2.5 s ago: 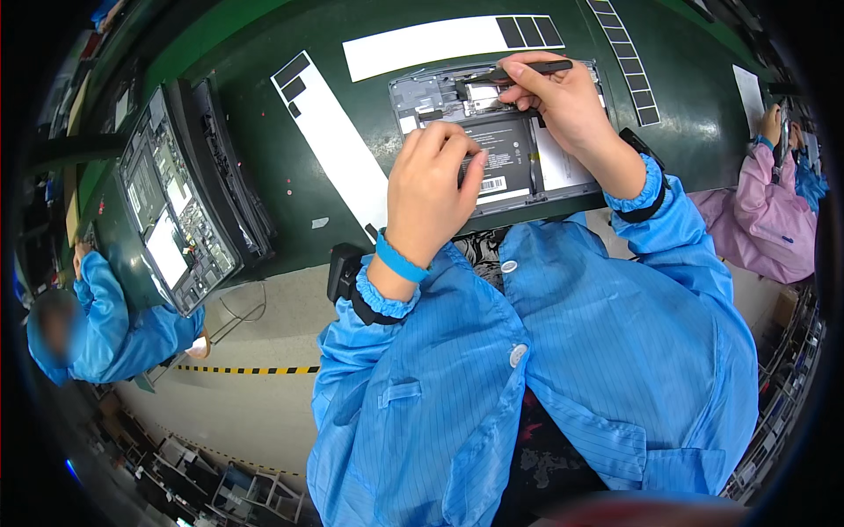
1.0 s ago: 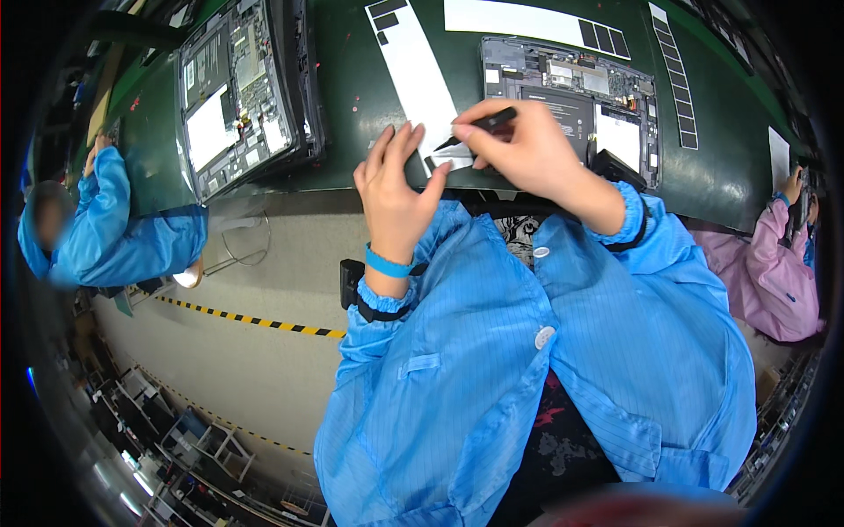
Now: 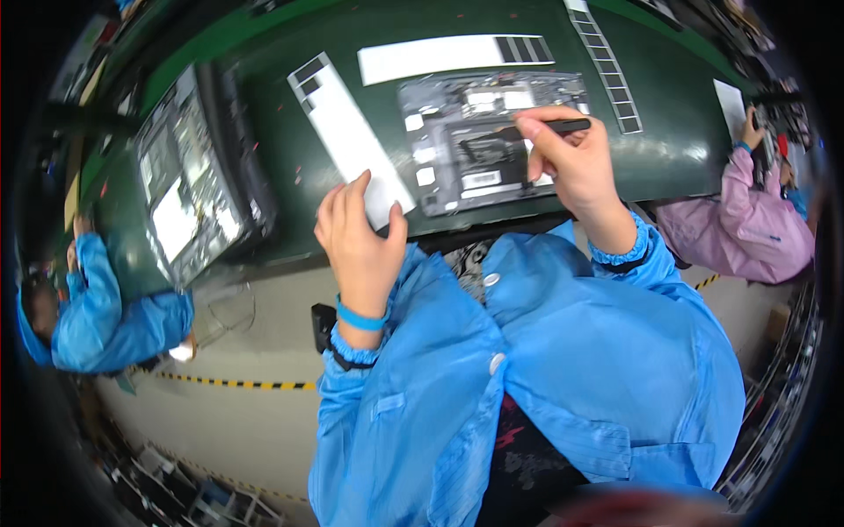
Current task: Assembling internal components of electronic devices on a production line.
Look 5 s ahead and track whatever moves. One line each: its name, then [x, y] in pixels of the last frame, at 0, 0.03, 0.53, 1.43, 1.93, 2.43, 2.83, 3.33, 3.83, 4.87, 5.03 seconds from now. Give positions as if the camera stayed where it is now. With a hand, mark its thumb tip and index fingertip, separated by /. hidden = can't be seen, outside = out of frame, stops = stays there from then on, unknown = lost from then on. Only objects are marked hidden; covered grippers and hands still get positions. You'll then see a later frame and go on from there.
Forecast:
black tweezers: [543, 128] [564, 123] [601, 96] [613, 127] [631, 140] [626, 142] [642, 123] [597, 95] [591, 95] [608, 79] [634, 128]
small black sticker: [504, 118] [507, 116] [551, 90] [555, 129] [571, 156] [570, 156] [585, 119] [546, 99] [546, 98] hidden hidden
left hand: [398, 204]/[377, 172] [399, 202]/[382, 170] [566, 147]/[562, 110] [570, 136]/[567, 129] [569, 172]/[560, 175] [573, 172]/[561, 173] [570, 158]/[556, 133] [569, 161]/[568, 136] [570, 162]/[570, 142] [565, 164]/[555, 113] [448, 167]/[418, 126]
right hand: [523, 131]/[513, 124] [547, 119]/[537, 112] [594, 86]/[586, 83] [624, 120]/[598, 113] [636, 131]/[618, 128] [627, 134]/[609, 123] [645, 119]/[626, 105] [590, 87]/[576, 83] [589, 87]/[577, 85] [618, 79]/[599, 69] [636, 119]/[622, 106]

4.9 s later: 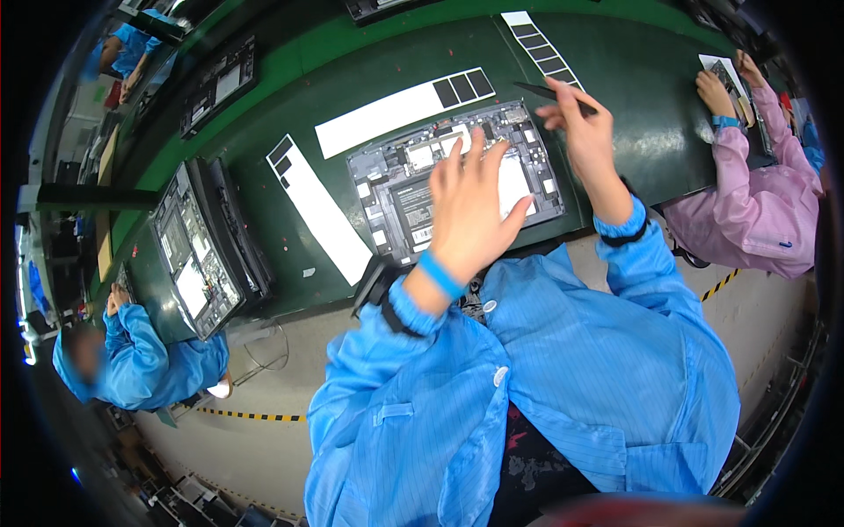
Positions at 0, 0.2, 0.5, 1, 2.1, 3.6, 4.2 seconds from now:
black tweezers: [551, 95] [591, 139] hidden hidden hidden hidden hidden
open laptop chassis: [455, 184] [455, 184] [465, 170] [514, 65] [402, 64] [212, 40] [290, 225]
open laptop chassis: hidden outside outside outside outside [398, 172] hidden
left hand: [516, 200]/[493, 151] [390, 232]/[357, 202] [397, 246]/[380, 214] [335, 9]/[322, 21] [317, 168]/[323, 146] [371, 224]/[337, 201] [265, 321]/[263, 283]
right hand: [560, 92]/[542, 86] [589, 130]/[576, 118] [564, 163]/[570, 125] [609, 95]/[613, 75] outside outside [387, 115]/[373, 51]

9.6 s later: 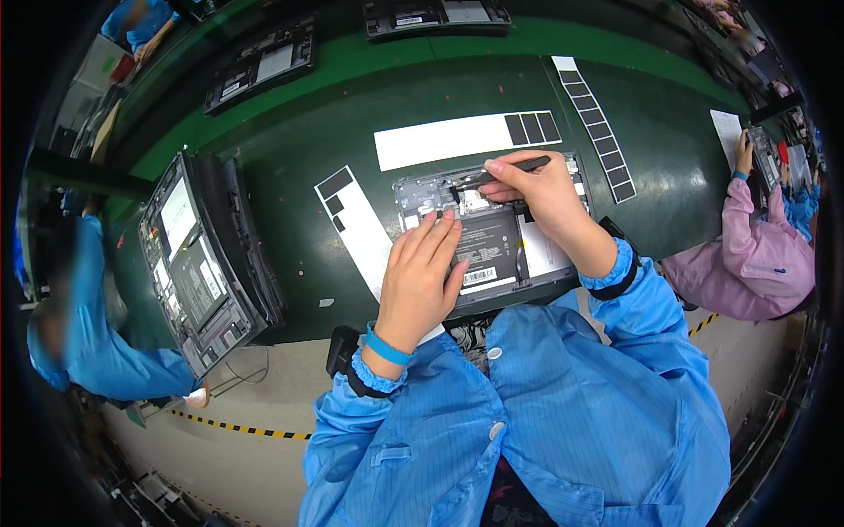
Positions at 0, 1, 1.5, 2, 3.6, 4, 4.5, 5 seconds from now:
black tweezers: [504, 173] [511, 160] [363, 166] [385, 155] [577, 170] [580, 168] [591, 150] [552, 108]
white backing strip with small black stickers: [363, 241] [363, 241] [385, 254] [386, 254] [378, 219] stops
small black sticker: [335, 204] [335, 204] [335, 204] [341, 186] [539, 183] [539, 179] hidden hidden
left hand: [461, 263]/[459, 223] [490, 252]/[471, 201] [373, 226]/[333, 200] [374, 222]/[336, 197] [557, 254]/[560, 237] [561, 250]/[563, 215] [569, 237]/[554, 191] [545, 165]/[513, 126]
right hand: [490, 165]/[487, 165] [494, 152]/[487, 151] [348, 174]/[358, 169] [365, 160]/[366, 157] [571, 163]/[563, 161] [570, 162]/[563, 160] [583, 140]/[573, 137] [536, 102]/[537, 106]

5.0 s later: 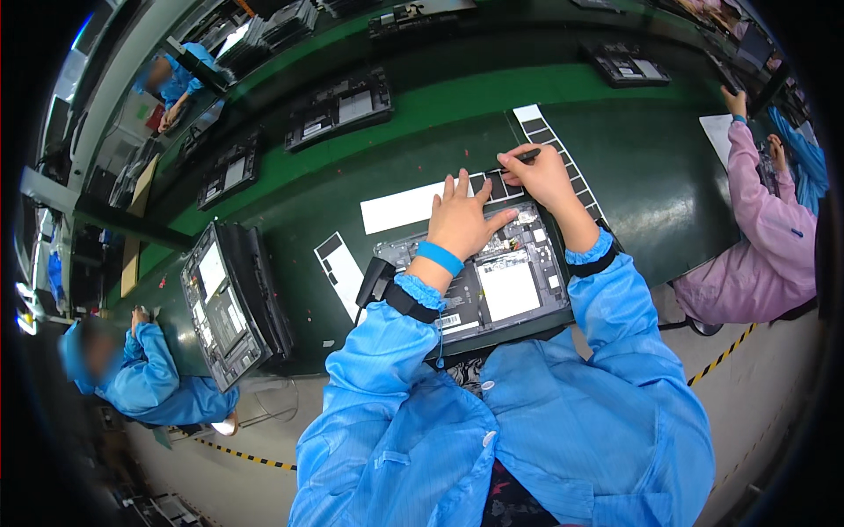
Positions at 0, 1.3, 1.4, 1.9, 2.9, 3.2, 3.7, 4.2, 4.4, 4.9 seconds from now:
black tweezers: [517, 159] [514, 171] [514, 171] [537, 156] [503, 202] [501, 203] [502, 203] [499, 203] [496, 202] [530, 163]
black rectangular tape patch: [477, 186] [479, 186] [479, 186] [485, 160] [463, 224] [463, 226] [465, 224] [467, 224] [465, 224] [460, 228]
left hand: [513, 215]/[485, 182] [513, 219]/[486, 185] [513, 219]/[486, 185] [509, 210]/[486, 184] [454, 226]/[445, 238] [458, 229]/[445, 238] [458, 230]/[442, 239] [458, 233]/[441, 249] [457, 232]/[437, 254] [395, 258]/[392, 263]
right hand: [500, 157]/[504, 160] [502, 166]/[501, 165] [502, 166]/[501, 165] [522, 147]/[518, 145] [488, 199]/[489, 199] [487, 202]/[489, 202] [487, 204]/[488, 206] [485, 206]/[486, 207] [485, 204]/[485, 205] [530, 154]/[516, 150]

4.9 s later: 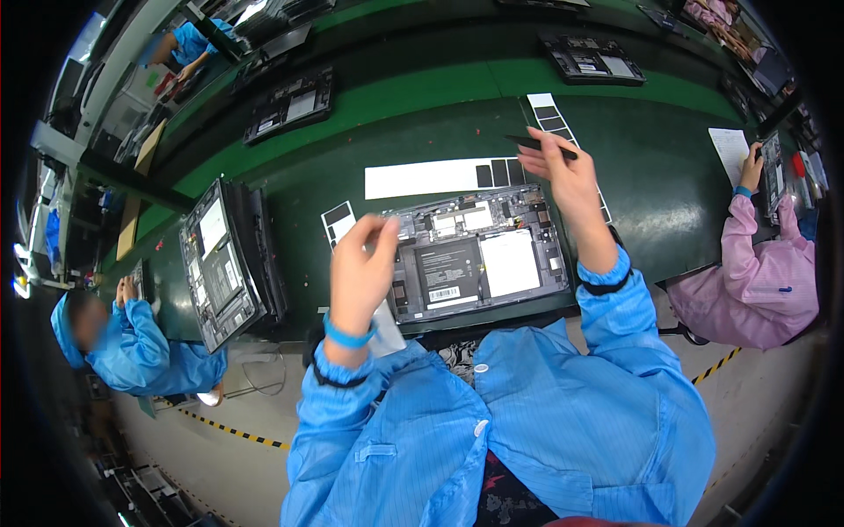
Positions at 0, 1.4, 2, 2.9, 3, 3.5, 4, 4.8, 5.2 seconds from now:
black tweezers: [541, 145] hidden hidden [560, 232] [554, 216] [524, 146] [516, 153] [522, 169] [514, 181]
open laptop chassis: [290, 105] [290, 105] [275, 108] [469, 250] stops
black rectangular tape patch: [484, 175] [484, 175] [484, 175] [484, 175] [484, 175] [484, 175] [484, 175] [473, 185] [470, 200]
left hand: [399, 226]/[395, 231] [389, 280]/[365, 250] [388, 281]/[361, 248] [356, 272]/[349, 250] [369, 261]/[360, 236] [494, 196]/[482, 170] [495, 205]/[483, 173] [463, 180]/[455, 191] [461, 199]/[456, 205]
right hand: [542, 136]/[528, 132] [354, 52]/[362, 47] [308, 77]/[310, 63] [551, 227]/[554, 208] [556, 199]/[561, 182] [511, 144]/[509, 147] [510, 152]/[507, 154] [522, 159]/[517, 159] [508, 175]/[505, 175]

